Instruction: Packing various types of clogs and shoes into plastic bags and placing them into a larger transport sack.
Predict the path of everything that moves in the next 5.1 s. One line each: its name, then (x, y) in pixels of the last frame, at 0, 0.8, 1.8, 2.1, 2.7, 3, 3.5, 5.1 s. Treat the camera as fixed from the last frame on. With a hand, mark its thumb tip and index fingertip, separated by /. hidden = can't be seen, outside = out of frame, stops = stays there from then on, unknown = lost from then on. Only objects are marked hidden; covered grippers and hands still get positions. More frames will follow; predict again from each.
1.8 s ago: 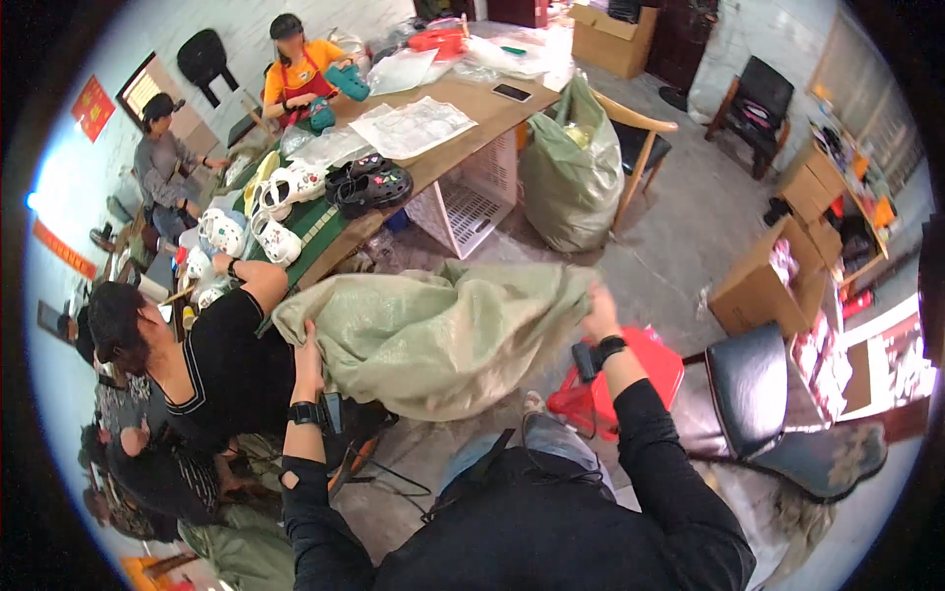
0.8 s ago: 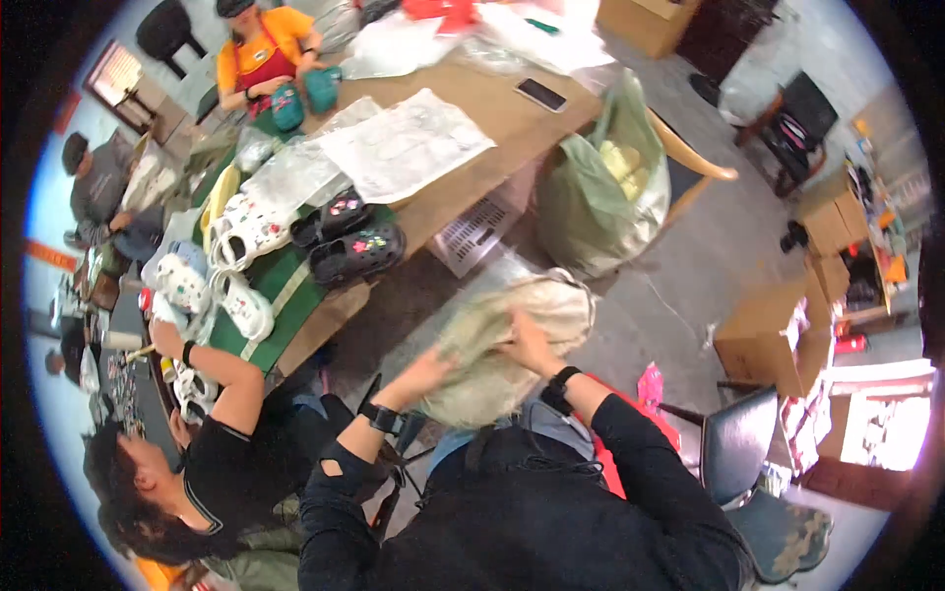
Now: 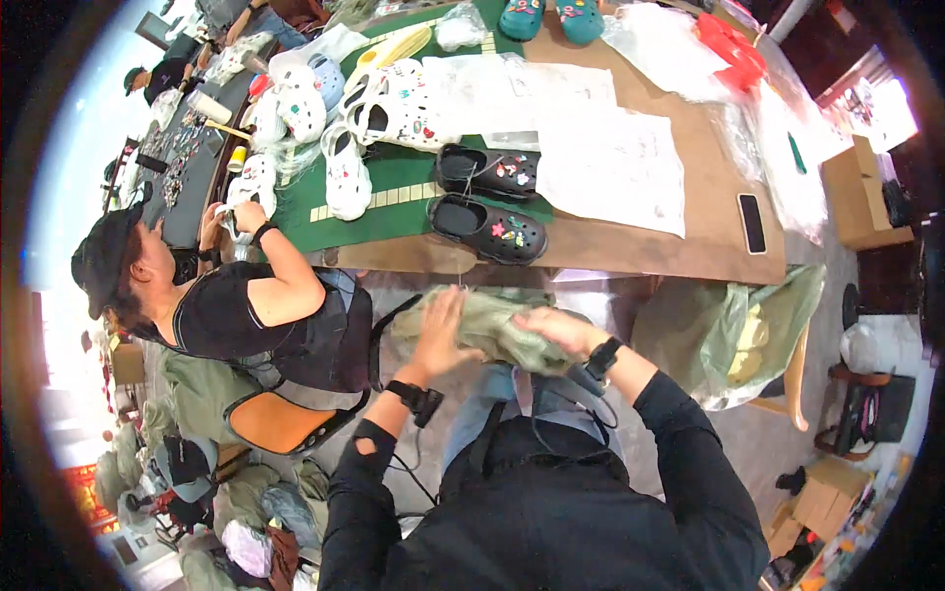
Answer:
green woven sack: (495, 328) (476, 319) (472, 298) (471, 297) (469, 291) (485, 302) (498, 334) (481, 360)
left hand: (475, 343)/(465, 297) (454, 314)/(453, 311) (423, 272)/(425, 286) (425, 270)/(431, 284) (422, 271)/(431, 288) (437, 286)/(435, 290) (462, 326)/(433, 325) (390, 426)/(388, 412)
right hand: (519, 318)/(507, 334) (494, 316)/(497, 306) (493, 282)/(482, 278) (493, 258)/(480, 253) (488, 259)/(486, 253) (498, 318)/(518, 305) (503, 335)/(497, 343) (617, 374)/(632, 372)

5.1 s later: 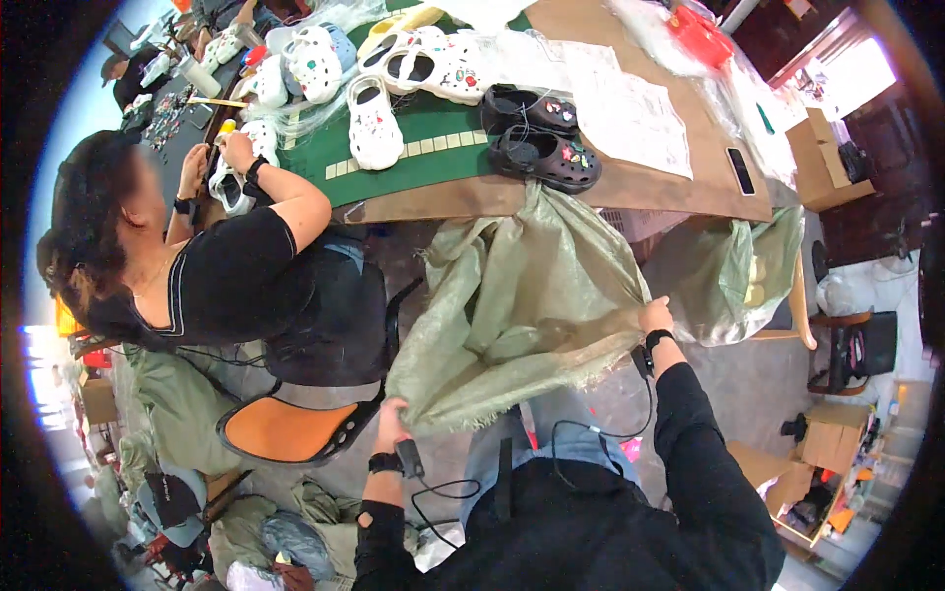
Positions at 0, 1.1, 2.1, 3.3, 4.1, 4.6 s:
green woven sack: (517, 313) (436, 345) (459, 310) (502, 244) (508, 241) (515, 236)
left hand: (420, 410)/(413, 395) (265, 439)/(276, 436) (325, 422)/(322, 426) (458, 247)/(452, 239) (449, 247)/(445, 243) (456, 235)/(450, 233)
right hand: (649, 307)/(661, 304) (503, 327)/(495, 308) (492, 258)/(489, 265) (523, 234)/(518, 234) (507, 238)/(515, 229) (507, 216)/(500, 225)

